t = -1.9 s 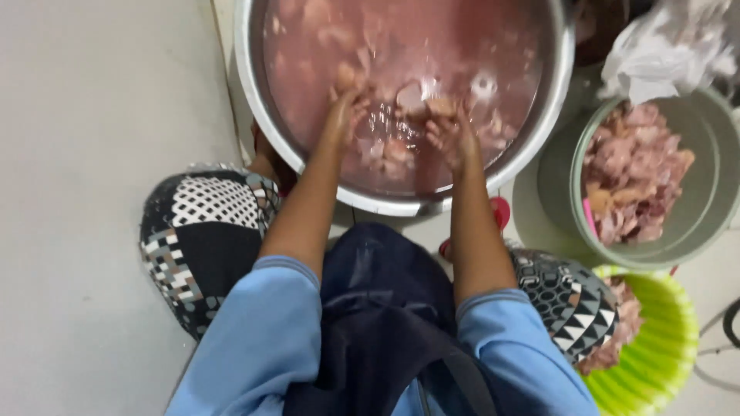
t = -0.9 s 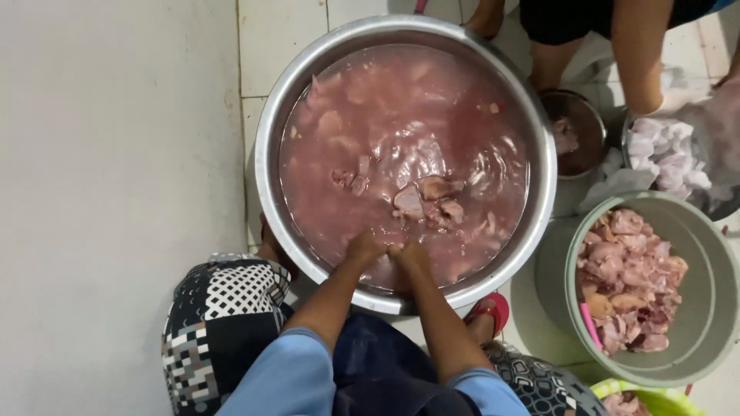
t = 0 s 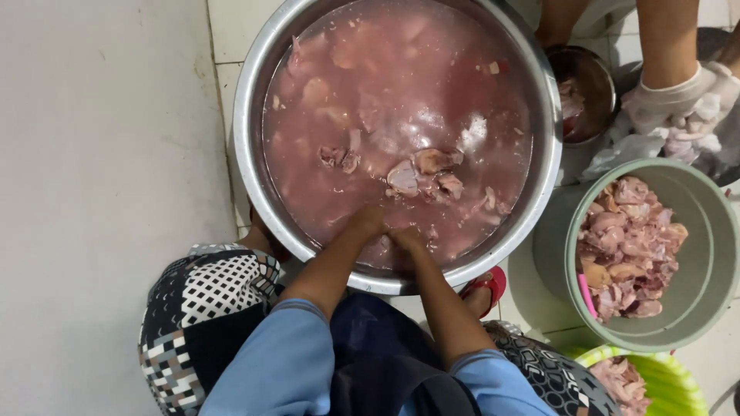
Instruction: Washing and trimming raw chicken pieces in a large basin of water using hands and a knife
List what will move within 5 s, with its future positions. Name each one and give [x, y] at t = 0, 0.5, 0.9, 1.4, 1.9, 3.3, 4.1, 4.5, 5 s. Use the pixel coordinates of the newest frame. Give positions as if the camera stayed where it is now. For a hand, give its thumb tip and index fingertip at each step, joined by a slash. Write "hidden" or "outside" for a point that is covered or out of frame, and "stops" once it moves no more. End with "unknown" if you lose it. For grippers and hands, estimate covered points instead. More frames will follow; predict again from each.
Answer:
handful of raw chicken pieces: [387, 237] [387, 235] [384, 232] [387, 203] [385, 204] [389, 212] [391, 211] [385, 197] [383, 202]
left hand: [386, 230]/[384, 214] [385, 242]/[377, 221] [383, 247]/[371, 209] [395, 212]/[384, 200] [389, 208]/[375, 206] [376, 197]/[367, 193] [388, 213]/[385, 206] [364, 199]/[380, 213] [380, 202]/[372, 196]
right hand: [383, 228]/[407, 231] [380, 236]/[395, 220] [383, 250]/[391, 220] [389, 214]/[401, 190] [388, 203]/[402, 188] [397, 210]/[424, 192] [415, 202]/[421, 192] [423, 187]/[435, 184] [386, 208]/[415, 179]

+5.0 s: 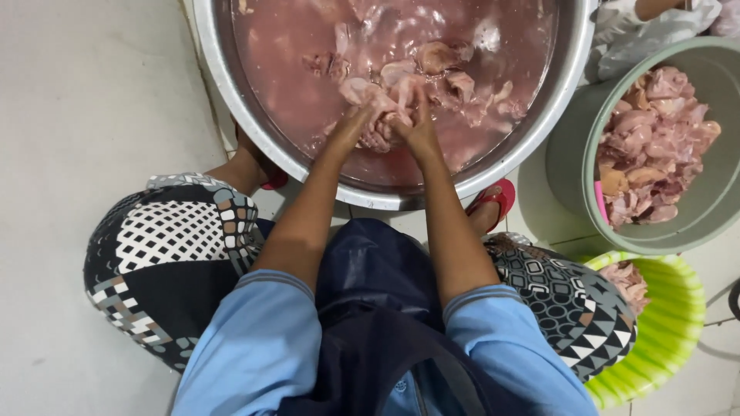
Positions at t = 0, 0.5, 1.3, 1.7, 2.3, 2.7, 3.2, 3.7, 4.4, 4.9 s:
handful of raw chicken pieces: [383, 111] [385, 111] [370, 95] [328, 73] [382, 88] [346, 66] [364, 53] stops
left hand: [379, 109]/[370, 105] [379, 112]/[360, 97] [350, 74]/[360, 80] [304, 63]/[316, 69] [381, 80]/[358, 54] [344, 55]/[329, 45] [384, 84]/[361, 55] [361, 159]/[357, 134] [392, 187]/[391, 162] [375, 181]/[366, 164]
right hand: [386, 116]/[418, 81] [410, 101]/[412, 84] [407, 86]/[400, 68] [434, 89]/[435, 76] [390, 94]/[395, 80] [440, 80]/[450, 70] [551, 33]/[552, 28] [587, 274]/[594, 269] [515, 293]/[538, 291] [712, 318]/[684, 310]

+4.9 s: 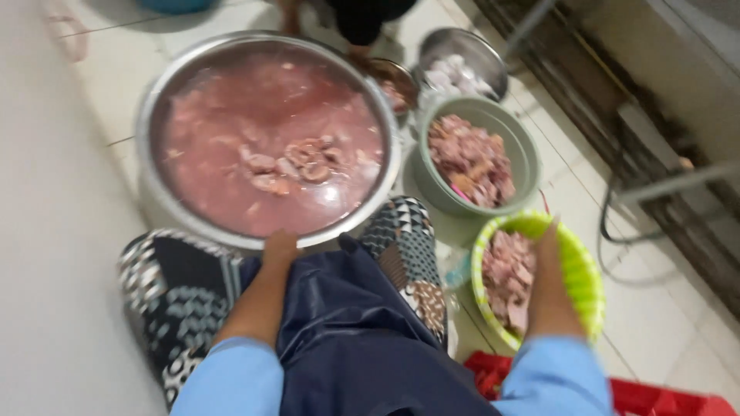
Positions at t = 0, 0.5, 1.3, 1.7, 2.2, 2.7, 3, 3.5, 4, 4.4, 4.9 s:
pink-handled knife: [456, 190] [456, 190] [456, 190] [455, 179] [452, 170] [466, 174] [489, 159] [584, 66] [479, 111] [444, 76] [410, 63]
left hand: [304, 247]/[294, 240] [298, 250]/[281, 239] [288, 244]/[268, 233] [281, 251]/[261, 242] [281, 252]/[260, 244] [294, 242]/[271, 237] [299, 251]/[280, 237] [305, 234]/[281, 229] [305, 233]/[280, 224] [303, 176]/[306, 161] [320, 211]/[329, 198]
right hand: [552, 223]/[551, 238] [585, 179]/[607, 152] [481, 236]/[487, 239] [448, 190]/[453, 187] [449, 190]/[454, 192] [468, 189]/[477, 190] [493, 164]/[512, 183] [592, 84]/[579, 79] [497, 121]/[488, 119] [493, 105]/[481, 97] [473, 102]/[460, 96]

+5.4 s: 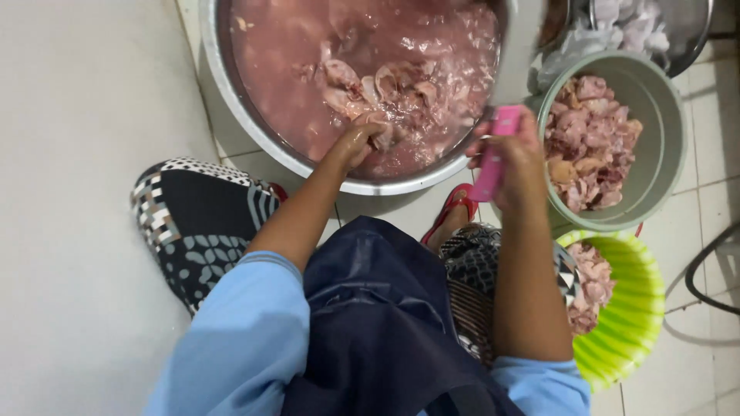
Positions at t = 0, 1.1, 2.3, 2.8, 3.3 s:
pink-handled knife: [509, 110] [404, 51] [438, 47] [426, 77] [385, 93]
plump raw chicken piece: [377, 131] [371, 73] [381, 98] [374, 92] [366, 86]
left hand: [386, 125]/[382, 109] [361, 56]/[364, 50] [388, 81]/[381, 79] [376, 60]/[377, 67] [380, 85]/[384, 76]
right hand: [493, 135]/[506, 115] [386, 76]/[401, 57] [430, 62]/[432, 48] [428, 70]/[410, 64] [386, 106]/[384, 73]

